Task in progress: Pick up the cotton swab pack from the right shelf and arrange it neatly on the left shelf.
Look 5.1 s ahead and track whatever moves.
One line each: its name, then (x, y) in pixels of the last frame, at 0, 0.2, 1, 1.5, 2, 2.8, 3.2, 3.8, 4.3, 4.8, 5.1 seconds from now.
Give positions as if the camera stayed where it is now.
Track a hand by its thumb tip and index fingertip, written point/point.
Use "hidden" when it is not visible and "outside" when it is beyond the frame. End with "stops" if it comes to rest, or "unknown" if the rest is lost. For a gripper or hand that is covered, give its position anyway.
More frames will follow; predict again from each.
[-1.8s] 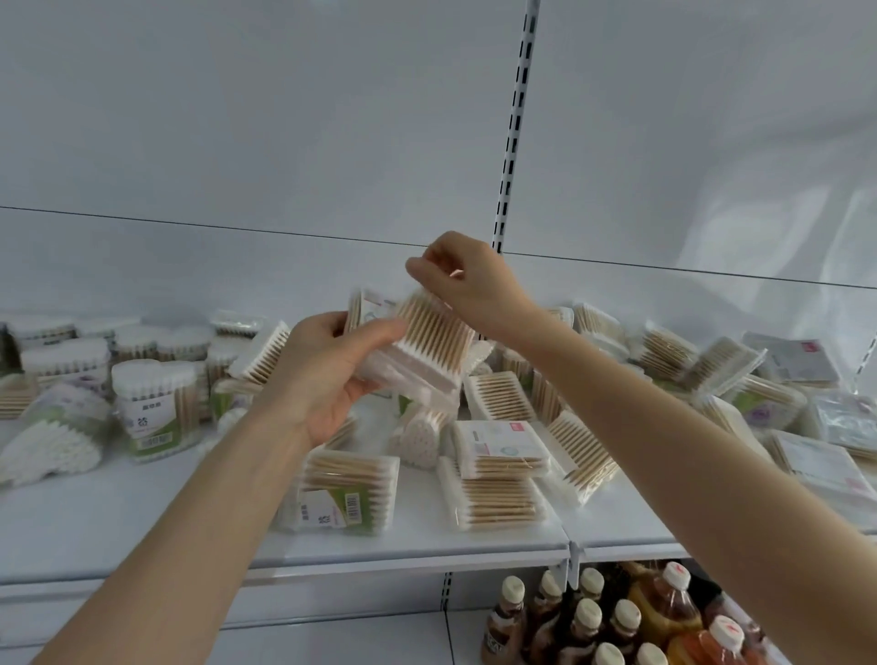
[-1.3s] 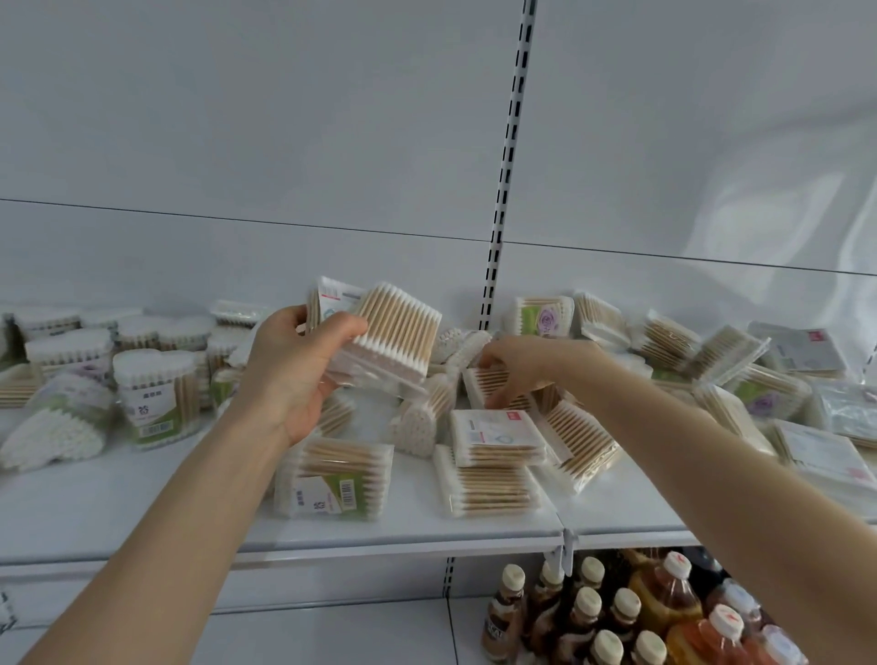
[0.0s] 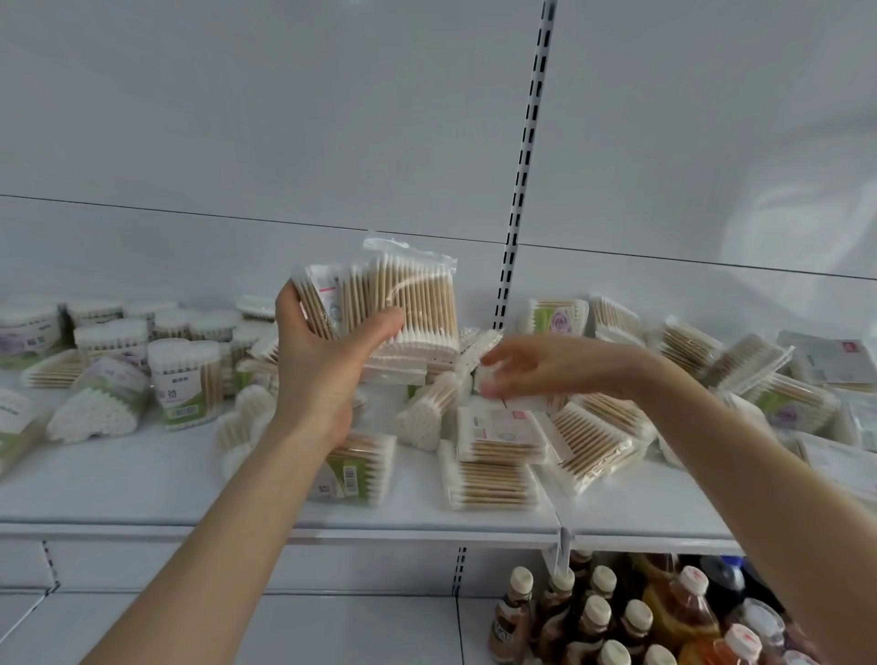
flat cotton swab pack with red logo: (321, 304) (321, 312) hidden hidden hidden hidden outside outside outside outside outside
flat cotton swab pack with red logo: (360, 313) (359, 315) outside hidden hidden outside outside outside outside outside outside
flat cotton swab pack with red logo: (415, 302) (419, 307) outside hidden hidden hidden outside outside outside outside outside
flat cotton swab pack with red logo: (502, 433) (496, 422) outside outside outside outside outside stops
left hand: (408, 307)/(315, 262) (420, 313)/(308, 260) outside unknown
right hand: (475, 384)/(471, 369) (484, 440)/(480, 404) outside outside outside outside outside outside outside outside outside

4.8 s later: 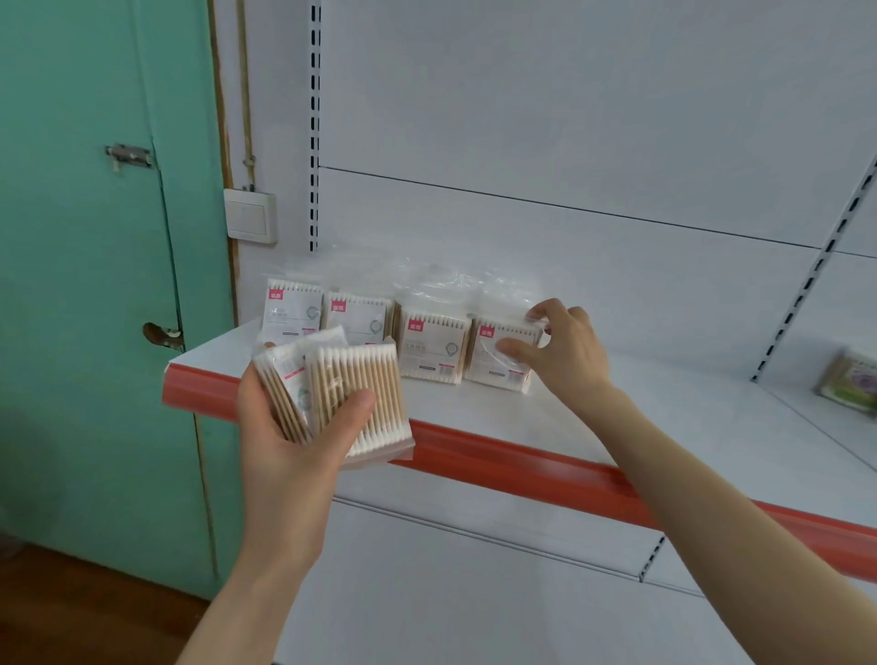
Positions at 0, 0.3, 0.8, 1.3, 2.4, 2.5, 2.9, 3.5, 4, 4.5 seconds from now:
flat cotton swab pack with red logo: (289, 384) (291, 396) (297, 421) (264, 411) (155, 352) (134, 342) (134, 331) (165, 307) (324, 270) (356, 337)
flat cotton swab pack with red logo: (362, 400) (362, 414) (372, 431) (338, 424) (294, 307) (284, 305) (288, 317) (258, 311) stops
left hand: (370, 400)/(309, 343) (370, 419)/(323, 360) (369, 438)/(332, 378) (268, 388)/(285, 362) (167, 338)/(148, 315) (141, 328)/(124, 305) (122, 309)/(131, 299) (157, 314)/(147, 295) (248, 320)/(249, 302) (276, 337)/(273, 301)
right hand: (499, 339)/(530, 311) (497, 338)/(531, 315) (435, 362)/(429, 367) (316, 514)/(337, 366) (297, 298)/(306, 280) (288, 285)/(303, 266) (279, 293)/(298, 268) (241, 265)/(258, 260) (350, 256)/(348, 241) (343, 332)/(359, 286)

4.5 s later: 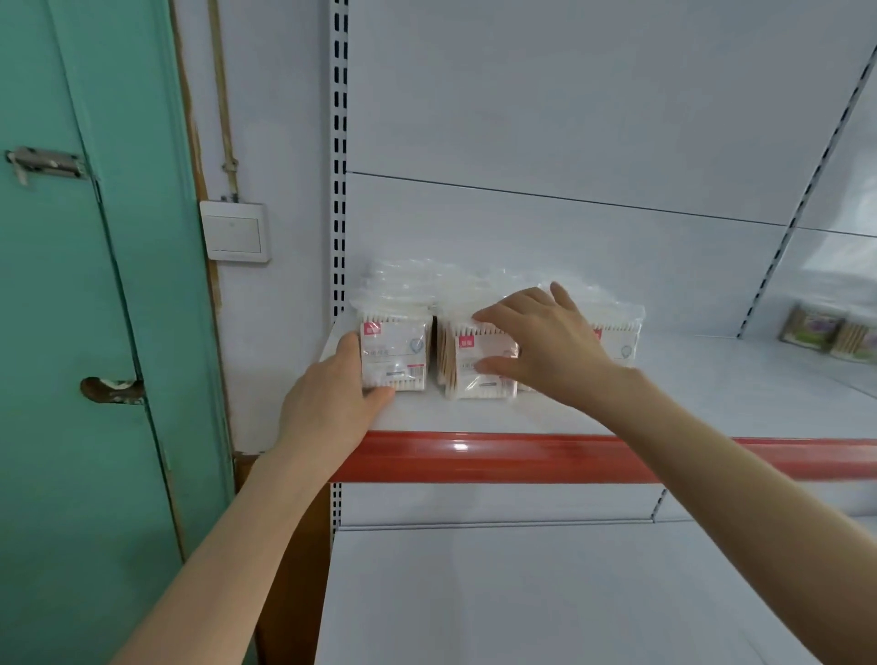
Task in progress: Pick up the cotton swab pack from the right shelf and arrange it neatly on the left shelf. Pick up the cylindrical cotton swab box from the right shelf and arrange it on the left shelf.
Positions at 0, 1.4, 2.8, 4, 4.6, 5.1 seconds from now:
left hand: (394, 375)/(371, 334) outside outside outside/(875, 346) outside/(853, 380) outside/(857, 382)
right hand: (472, 357)/(468, 305) outside outside outside (785, 326)/(788, 302) (835, 315)/(816, 300)

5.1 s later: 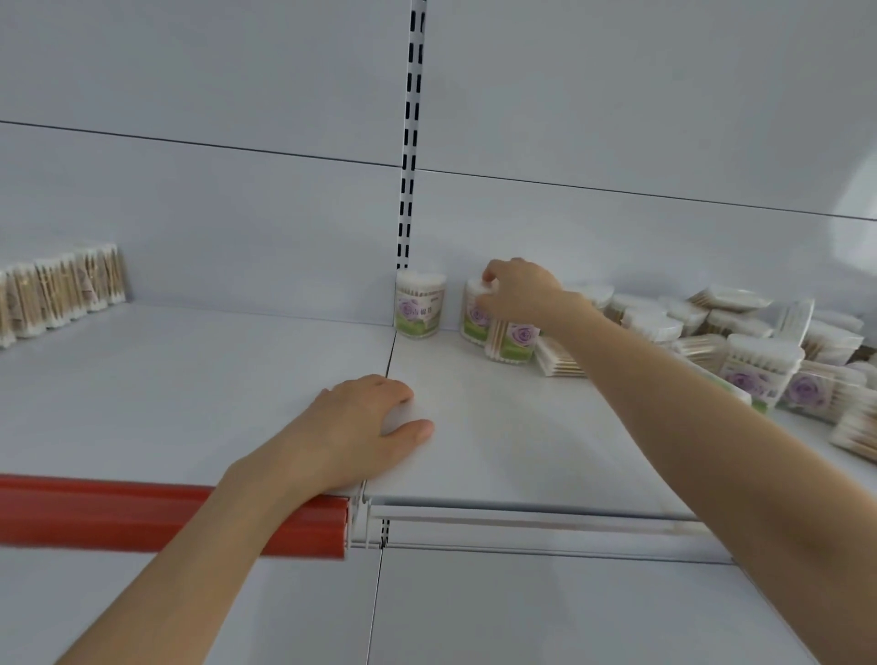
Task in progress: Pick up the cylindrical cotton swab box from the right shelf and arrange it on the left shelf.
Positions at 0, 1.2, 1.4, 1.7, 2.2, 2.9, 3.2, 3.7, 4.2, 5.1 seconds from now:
cylindrical swab box with rose label: (513, 333) (343, 316) (310, 309) (311, 304) (311, 299) (317, 302) (333, 305) (433, 319) (440, 341) (464, 331)
cylindrical swab box with rose label: (477, 313) (461, 337) (419, 332) (416, 321) (413, 323) (431, 320) (447, 299) stops
cylindrical swab box with rose label: (592, 296) (592, 296) (592, 296) (592, 296) (592, 296) (592, 296) (592, 296) (592, 296) (592, 296) (526, 315)
left hand: (448, 419)/(420, 390) (342, 308)/(331, 266) (316, 307)/(300, 266) (327, 305)/(313, 264) (334, 305)/(321, 267) (343, 309)/(334, 268) (353, 309)/(350, 267) (429, 315)/(417, 260) (426, 434)/(410, 386) (428, 434)/(408, 393)
right hand: (483, 294)/(486, 275) (455, 316)/(471, 293) (407, 313)/(436, 298) (406, 325)/(434, 291) (393, 311)/(397, 275) (409, 302)/(420, 271) (445, 233)/(444, 227) (445, 301)/(464, 283) (432, 325)/(459, 305) (526, 308)/(528, 281)

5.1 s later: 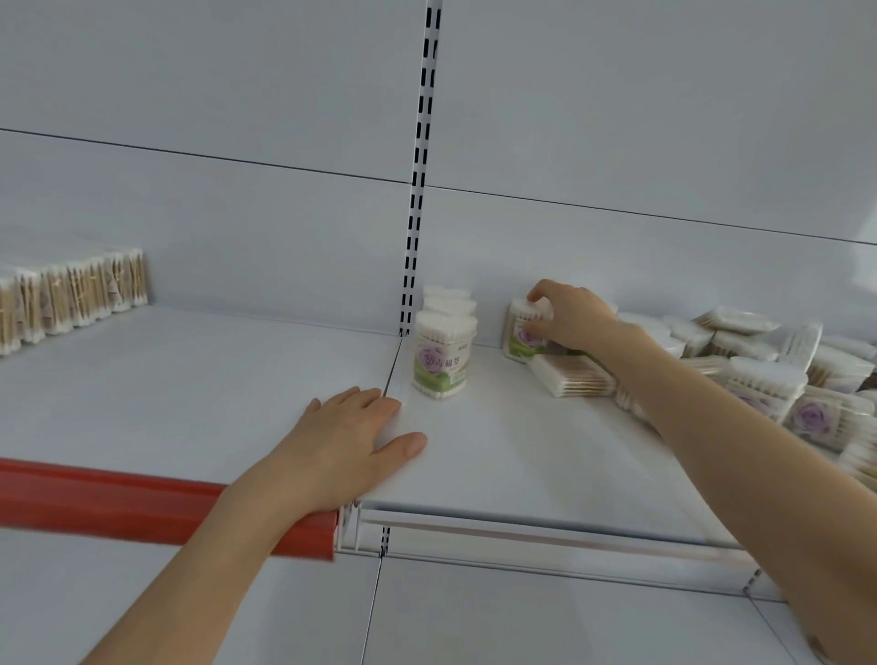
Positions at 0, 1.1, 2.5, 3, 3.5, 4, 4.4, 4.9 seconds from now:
cylindrical swab box with rose label: (528, 330) (546, 371) (447, 379) (445, 359) (444, 341) stops
cylindrical swab box with rose label: (583, 323) (583, 323) (583, 323) (461, 415) (443, 407) (445, 401) (451, 405) (505, 413)
left hand: (419, 442)/(407, 402) (552, 401)/(502, 332) (446, 382)/(411, 342) (475, 446)/(443, 368) (458, 434)/(442, 373) (450, 428)/(432, 380) (444, 428)/(437, 388) (631, 429)/(579, 374)
right hand: (529, 323)/(532, 296) (516, 341)/(534, 313) (574, 288)/(585, 267) (476, 381)/(482, 341) (456, 394)/(475, 362) (635, 404)/(670, 382) (672, 438)/(668, 368) (715, 415)/(666, 350)

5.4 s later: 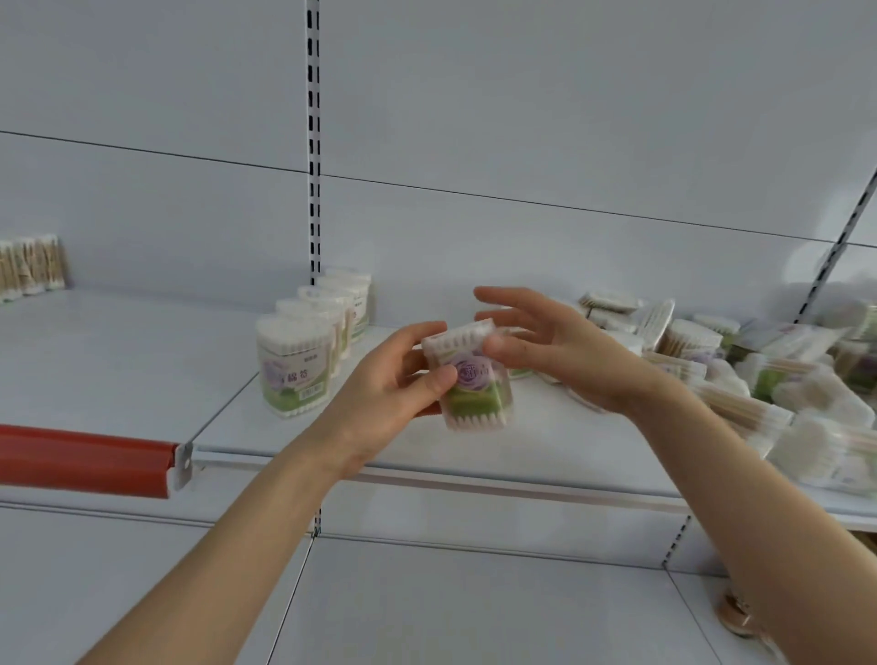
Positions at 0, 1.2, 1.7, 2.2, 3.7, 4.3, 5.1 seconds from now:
cylindrical swab box with rose label: (469, 376) (403, 303) (401, 291) stops
cylindrical swab box with rose label: (499, 337) (499, 337) (499, 337) (514, 335) (518, 366) (262, 281) (198, 247)
cylindrical swab box with rose label: (603, 353) (603, 353) (603, 353) (603, 353) (590, 381) (406, 324) (397, 316)
left hand: (450, 368)/(450, 326) (440, 404)/(431, 390) (441, 402)/(433, 384) (448, 400)/(437, 380) (479, 358)/(475, 335) (294, 285)/(278, 267) (235, 272)/(256, 245)
right hand: (488, 347)/(469, 300) (413, 291)/(410, 276) (406, 285)/(417, 270) (502, 328)/(509, 303) (583, 380)/(574, 334) (401, 323)/(447, 309) (378, 303)/(424, 280)

